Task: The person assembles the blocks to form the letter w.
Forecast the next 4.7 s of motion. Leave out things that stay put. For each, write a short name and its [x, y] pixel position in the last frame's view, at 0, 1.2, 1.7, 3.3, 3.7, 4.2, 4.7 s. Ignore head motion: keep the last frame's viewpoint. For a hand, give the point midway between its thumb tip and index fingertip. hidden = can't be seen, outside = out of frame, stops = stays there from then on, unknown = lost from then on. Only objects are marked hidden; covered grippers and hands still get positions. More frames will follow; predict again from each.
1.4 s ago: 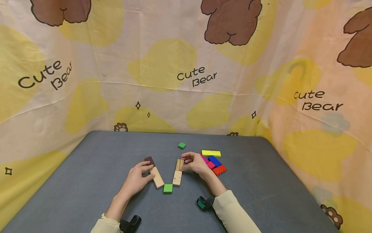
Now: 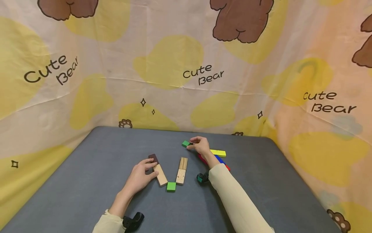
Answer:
small darker green square block: [186, 144] [187, 144] [188, 140] [191, 156] stops
right hand: [186, 144] [186, 144] [188, 142] [191, 157] stops

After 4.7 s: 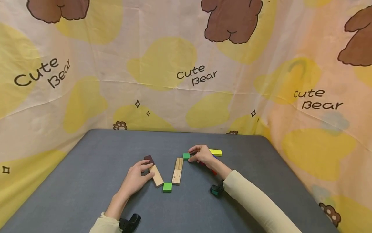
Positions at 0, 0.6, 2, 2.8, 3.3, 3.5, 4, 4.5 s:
right hand: [186, 157] [186, 158] [200, 158] [199, 158] stops

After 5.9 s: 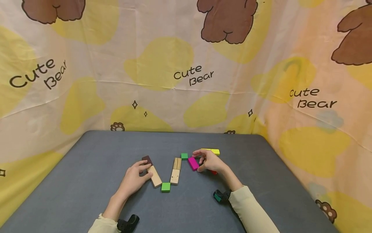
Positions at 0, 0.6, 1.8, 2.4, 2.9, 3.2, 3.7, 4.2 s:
right hand: [193, 162] [193, 163] [209, 154] [211, 158] [211, 160] [210, 161] stops

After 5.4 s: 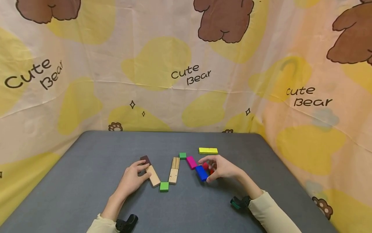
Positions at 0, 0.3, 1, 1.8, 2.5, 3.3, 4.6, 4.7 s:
right hand: [200, 172] [198, 175] [198, 174] [198, 173] [198, 171] [198, 172] [203, 164] [204, 164]

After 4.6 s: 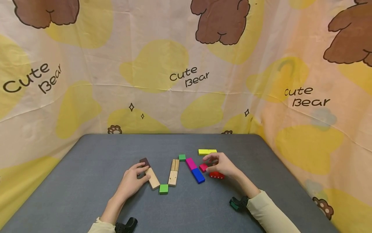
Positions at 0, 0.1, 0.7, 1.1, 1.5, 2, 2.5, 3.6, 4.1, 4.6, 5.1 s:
small pink-red square block: [203, 168] [203, 168] [204, 168] [203, 168] [203, 168] [205, 166] [213, 171] [209, 185] stops
right hand: [203, 166] [203, 166] [202, 168] [202, 169] [203, 169] [204, 167] [212, 171] [208, 185] [208, 185] [208, 185] [217, 176]

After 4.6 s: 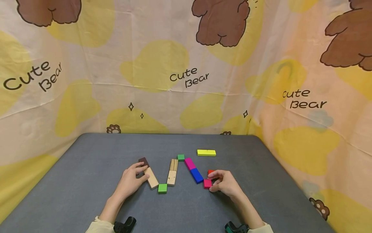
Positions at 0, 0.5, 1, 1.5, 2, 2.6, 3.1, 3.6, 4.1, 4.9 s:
right hand: [207, 185] [216, 176] [218, 174] [217, 165] [211, 150] [209, 152] [207, 158] [203, 157] [201, 158] [211, 157]

